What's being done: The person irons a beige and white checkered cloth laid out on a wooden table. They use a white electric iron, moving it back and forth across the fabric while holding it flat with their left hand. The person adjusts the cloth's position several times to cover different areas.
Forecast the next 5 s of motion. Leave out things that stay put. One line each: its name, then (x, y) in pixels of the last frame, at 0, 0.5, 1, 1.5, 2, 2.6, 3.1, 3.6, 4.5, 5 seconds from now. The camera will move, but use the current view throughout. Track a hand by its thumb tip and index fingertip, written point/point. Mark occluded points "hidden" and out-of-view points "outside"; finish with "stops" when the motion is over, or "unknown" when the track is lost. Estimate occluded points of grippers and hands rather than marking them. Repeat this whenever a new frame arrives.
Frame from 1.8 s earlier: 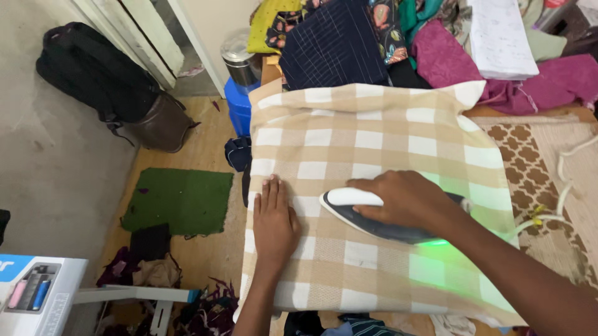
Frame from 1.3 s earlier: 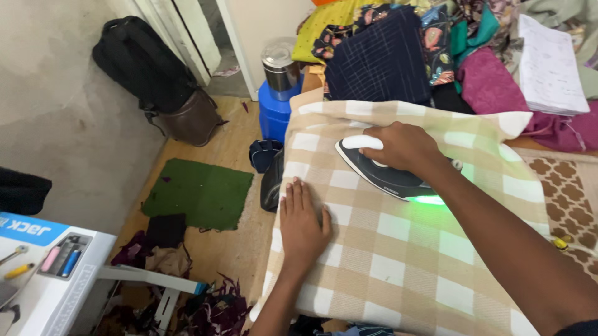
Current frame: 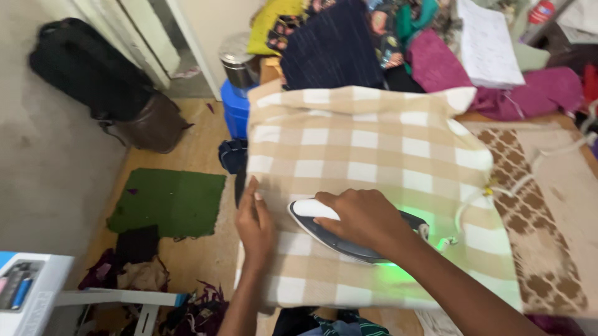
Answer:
white and gray electric iron: (358, 231) (475, 242) (518, 282) (508, 254) (497, 261) (430, 292) (347, 236) (288, 191) (293, 213) (309, 281)
beige and white checkered cloth: (369, 196) (354, 205) (354, 205) (373, 202) (375, 202) (374, 206) (365, 194) (363, 192) (373, 187) (367, 198)
left hand: (259, 195)/(255, 177) (344, 253)/(333, 220) (378, 272)/(359, 258) (423, 313)/(410, 311) (315, 238)/(302, 212) (270, 232)/(260, 210) (228, 221)/(237, 214) (226, 221)/(240, 215) (225, 216)/(241, 210) (239, 178)/(263, 174)
right hand: (319, 224)/(320, 199) (447, 226)/(439, 202) (489, 285)/(465, 249) (470, 247)/(456, 216) (465, 255)/(450, 223) (396, 304)/(373, 272) (312, 239)/(305, 217) (253, 178)/(253, 152) (256, 196)/(263, 176) (265, 300)/(260, 269)

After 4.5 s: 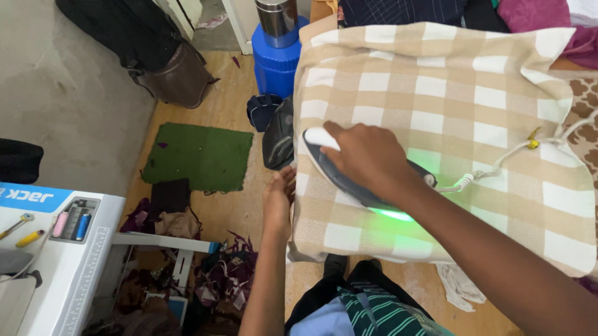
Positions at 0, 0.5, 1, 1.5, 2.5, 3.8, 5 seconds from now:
white and gray electric iron: (364, 173) (386, 245) (430, 222) (509, 161) outside (554, 187) (469, 215)
beige and white checkered cloth: (439, 145) (435, 157) (412, 162) (404, 161) stops
left hand: (276, 173)/(291, 167) (301, 132)/(322, 129) (307, 131)/(330, 123) (364, 140)/(343, 123) (407, 133)/(373, 111) (388, 141)/(360, 118) (364, 166)/(357, 133)
right hand: (323, 153)/(329, 130) (341, 263)/(331, 231) (384, 224)/(374, 191) (475, 140)/(473, 115) (571, 170)/(556, 143) (517, 157)/(522, 130) (434, 194)/(439, 170)

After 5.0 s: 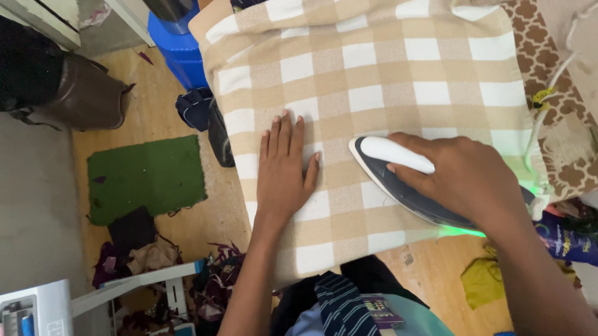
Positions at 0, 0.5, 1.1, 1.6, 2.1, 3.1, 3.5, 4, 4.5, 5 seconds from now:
white and gray electric iron: (435, 185) (438, 174) (466, 151) (489, 117) (459, 114) (412, 157) (399, 164) (405, 162) (402, 159) (407, 160)
left hand: (317, 154)/(299, 119) (313, 153)/(298, 122) (319, 145)/(297, 114) (321, 137)/(283, 116) (324, 140)/(288, 117) (303, 122)/(275, 86) (301, 122)/(275, 90) (305, 119)/(279, 87) stops
right hand: (395, 172)/(394, 141) (394, 170)/(388, 131) (425, 163)/(398, 130) (447, 116)/(434, 84) (420, 104)/(418, 74) (375, 133)/(384, 100) (367, 138)/(375, 109) (370, 133)/(380, 104) (369, 130)/(379, 101) (374, 125)/(387, 98)

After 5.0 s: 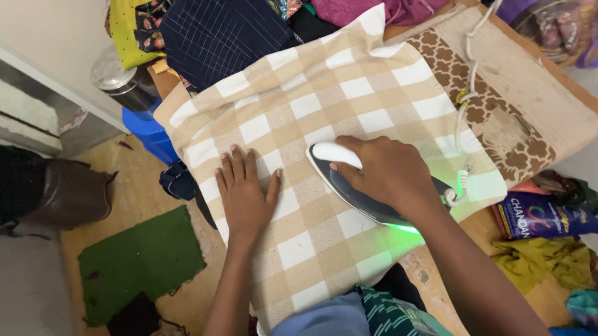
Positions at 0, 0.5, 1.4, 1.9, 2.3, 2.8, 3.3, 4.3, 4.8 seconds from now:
white and gray electric iron: (374, 187) (415, 123) (428, 134) (411, 111) (415, 108) (424, 114) (439, 121) (401, 90) (431, 122)
left hand: (277, 171)/(249, 149) (281, 169)/(254, 149) (298, 165)/(269, 154) (296, 161)/(268, 151) (296, 159)/(269, 150) (298, 158)/(272, 148) (301, 158)/(275, 147) (280, 135)/(245, 140) (281, 135)/(247, 140)
right hand: (336, 165)/(340, 139) (382, 93)/(390, 78) (393, 125)/(383, 104) (379, 98)/(372, 84) (384, 98)/(376, 86) (389, 110)/(375, 87) (406, 126)/(388, 110) (364, 87)/(365, 70) (396, 129)/(385, 109)

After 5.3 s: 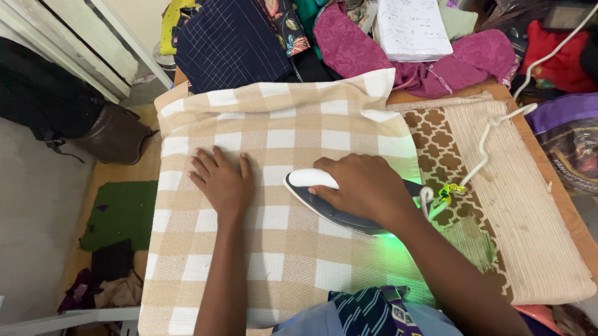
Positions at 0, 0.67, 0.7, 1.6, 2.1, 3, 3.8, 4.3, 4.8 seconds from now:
white and gray electric iron: (353, 201) (362, 173) (362, 173) (358, 168) (364, 178) (373, 210) (360, 207) (355, 216) (371, 204)
left hand: (243, 156)/(213, 148) (295, 119)/(292, 106) (301, 116)/(301, 103) (302, 89)/(321, 92) (281, 78)/(333, 84) (310, 86)/(357, 111) (316, 86)/(357, 112) (323, 90)/(356, 113) (328, 94)/(356, 115)
right hand: (314, 192)/(317, 172) (328, 155)/(323, 125) (330, 154)/(325, 125) (339, 132)/(351, 116) (355, 136)/(371, 125) (362, 169)/(384, 153) (352, 175)/(373, 152) (342, 185)/(364, 161) (357, 167)/(379, 145)

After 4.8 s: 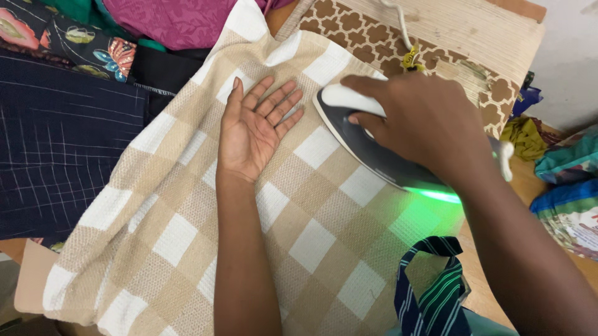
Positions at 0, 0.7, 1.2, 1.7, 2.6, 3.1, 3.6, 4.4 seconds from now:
white and gray electric iron: (402, 140) (404, 148) (398, 142) (380, 107) (397, 193) (394, 208) (402, 165) (358, 113)
left hand: (234, 81)/(274, 76) (235, 81)/(274, 77) (235, 80)/(273, 76) (235, 80)/(273, 77) (255, 78)/(284, 72) (243, 78)/(279, 71) (227, 82)/(266, 72) (175, 93)/(220, 79)
right hand: (353, 121)/(347, 80) (359, 126)/(358, 85) (353, 120)/(351, 79) (341, 84)/(349, 53) (352, 188)/(325, 143) (355, 214)/(319, 167) (353, 149)/(341, 104) (315, 88)/(307, 52)

